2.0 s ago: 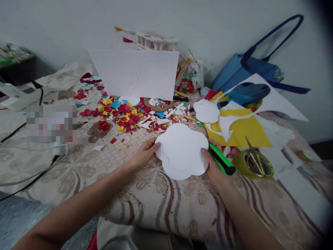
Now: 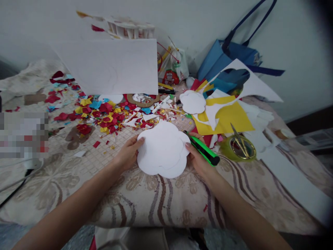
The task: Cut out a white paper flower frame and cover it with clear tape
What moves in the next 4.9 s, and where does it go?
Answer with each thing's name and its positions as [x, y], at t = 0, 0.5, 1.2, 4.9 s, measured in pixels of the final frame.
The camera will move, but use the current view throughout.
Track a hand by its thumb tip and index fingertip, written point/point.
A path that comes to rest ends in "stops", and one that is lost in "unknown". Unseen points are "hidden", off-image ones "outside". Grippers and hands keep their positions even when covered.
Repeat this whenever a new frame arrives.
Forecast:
stack of white paper flower cutouts: [163, 150] [163, 145] [160, 139] hidden
left hand: [147, 139]/[148, 136] [144, 138]/[146, 134] [141, 137]/[143, 132] [63, 169]/[66, 168]
right hand: [188, 143]/[192, 133] [185, 146]/[191, 135] [181, 150]/[189, 140] unknown

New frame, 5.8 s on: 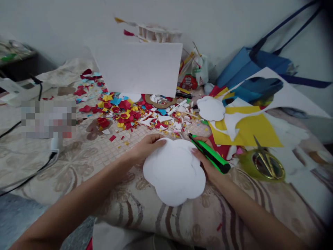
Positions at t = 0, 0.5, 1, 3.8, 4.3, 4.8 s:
stack of white paper flower cutouts: [174, 171] [170, 173] [172, 182] [173, 152] [173, 149] [173, 143]
green and black utility knife: [210, 154] [204, 157] [210, 163] [217, 157] [219, 157] [218, 159]
left hand: [169, 141]/[168, 144] [165, 142]/[164, 148] [169, 147]/[168, 153] unknown
right hand: [192, 150]/[195, 141] [188, 152]/[191, 144] [191, 156]/[196, 148] [201, 149]/[206, 141] [204, 149]/[205, 141] [199, 151]/[203, 139]

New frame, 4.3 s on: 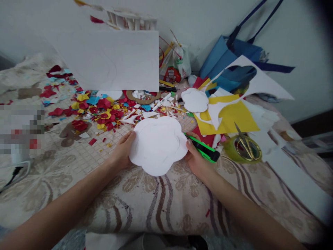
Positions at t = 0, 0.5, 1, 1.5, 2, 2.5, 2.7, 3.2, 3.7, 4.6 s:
stack of white paper flower cutouts: [158, 146] [157, 139] [164, 134] [165, 131] [163, 132] [165, 130] [164, 130] [161, 136] [161, 138] [164, 144]
green and black utility knife: [202, 147] [201, 150] [208, 147] [203, 154] [202, 150] [202, 153] [201, 153] [203, 149] [202, 150] [211, 145]
left hand: [138, 131]/[140, 132] [135, 132]/[136, 131] [142, 135]/[144, 131] [150, 142]/[151, 136] [151, 144]/[152, 137] [152, 145]/[153, 136] [153, 146]/[154, 137] [143, 134]/[146, 133] [141, 136]/[145, 133] [145, 139]/[149, 136]
right hand: [187, 141]/[189, 133] [183, 145]/[187, 132] [185, 142]/[192, 129] [179, 149]/[183, 134] [180, 145]/[180, 135] [178, 148]/[182, 134] [179, 147]/[180, 135] [181, 146]/[188, 131] [184, 143]/[188, 131] [192, 139]/[197, 127]

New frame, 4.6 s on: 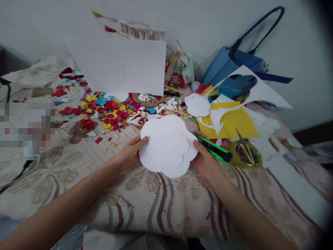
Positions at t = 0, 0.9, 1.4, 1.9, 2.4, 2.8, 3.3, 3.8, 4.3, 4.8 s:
stack of white paper flower cutouts: [168, 146] [166, 167] [165, 177] [166, 181] [165, 183] [166, 163] [162, 180] [161, 174] [162, 180] [162, 181]
green and black utility knife: [212, 148] [208, 149] [203, 153] [201, 153] [200, 156] [208, 154] [200, 154] [200, 157] [202, 155] [197, 158]
left hand: [150, 139]/[153, 137] [155, 151]/[157, 152] [157, 157]/[160, 153] [158, 160]/[163, 155] [157, 155]/[161, 151] [154, 148]/[157, 141] [157, 156]/[159, 153] [155, 149]/[159, 147] [154, 156]/[159, 149] [156, 157]/[161, 149]
right hand: [195, 141]/[199, 130] [192, 146]/[194, 134] [184, 154]/[186, 143] [186, 155]/[185, 145] [181, 157]/[183, 145] [185, 150]/[189, 138] [182, 155]/[185, 142] [181, 154]/[186, 143] [185, 154]/[183, 143] [179, 160]/[180, 148]

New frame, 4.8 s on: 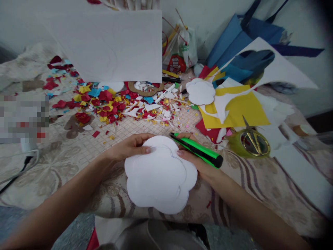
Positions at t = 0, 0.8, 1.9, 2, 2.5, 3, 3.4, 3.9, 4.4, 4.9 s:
stack of white paper flower cutouts: [160, 174] [161, 156] [165, 149] [165, 150] [165, 144] [162, 145] [162, 147] [162, 155] [164, 170] [164, 140]
green and black utility knife: [198, 150] [201, 147] [207, 145] [207, 145] [207, 145] [206, 146] [207, 143] [209, 141] [203, 146] [208, 144]
left hand: [153, 150]/[159, 142] [149, 134]/[151, 134] [147, 132]/[149, 132] [146, 132]/[149, 131] [146, 131]/[149, 130] [145, 129]/[149, 126] [147, 130]/[149, 129] [148, 134]/[149, 136] [153, 144]/[155, 146] [145, 129]/[147, 125]
right hand: [178, 153]/[180, 140] [181, 146]/[184, 133] [186, 140]/[193, 131] [186, 140]/[193, 132] [188, 136]/[195, 127] [185, 139]/[192, 127] [186, 140]/[191, 127] [192, 138]/[193, 129] [185, 145]/[185, 135] [188, 140]/[192, 128]

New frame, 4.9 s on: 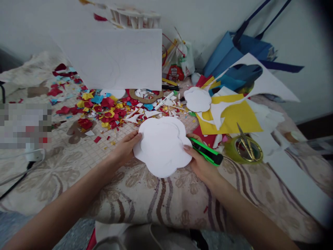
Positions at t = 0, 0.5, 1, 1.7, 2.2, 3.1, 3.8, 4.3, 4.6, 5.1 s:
stack of white paper flower cutouts: [163, 146] [162, 143] [163, 137] [162, 141] [163, 140] [161, 146] [165, 160] [162, 144] [162, 144] [162, 138]
left hand: [145, 135]/[148, 131] [143, 135]/[146, 132] [141, 134]/[143, 130] [141, 131]/[143, 130] [142, 133]/[145, 131] [145, 133]/[144, 133] [151, 141]/[150, 142] [143, 132]/[144, 132] [142, 131]/[142, 129] [145, 135]/[143, 136]

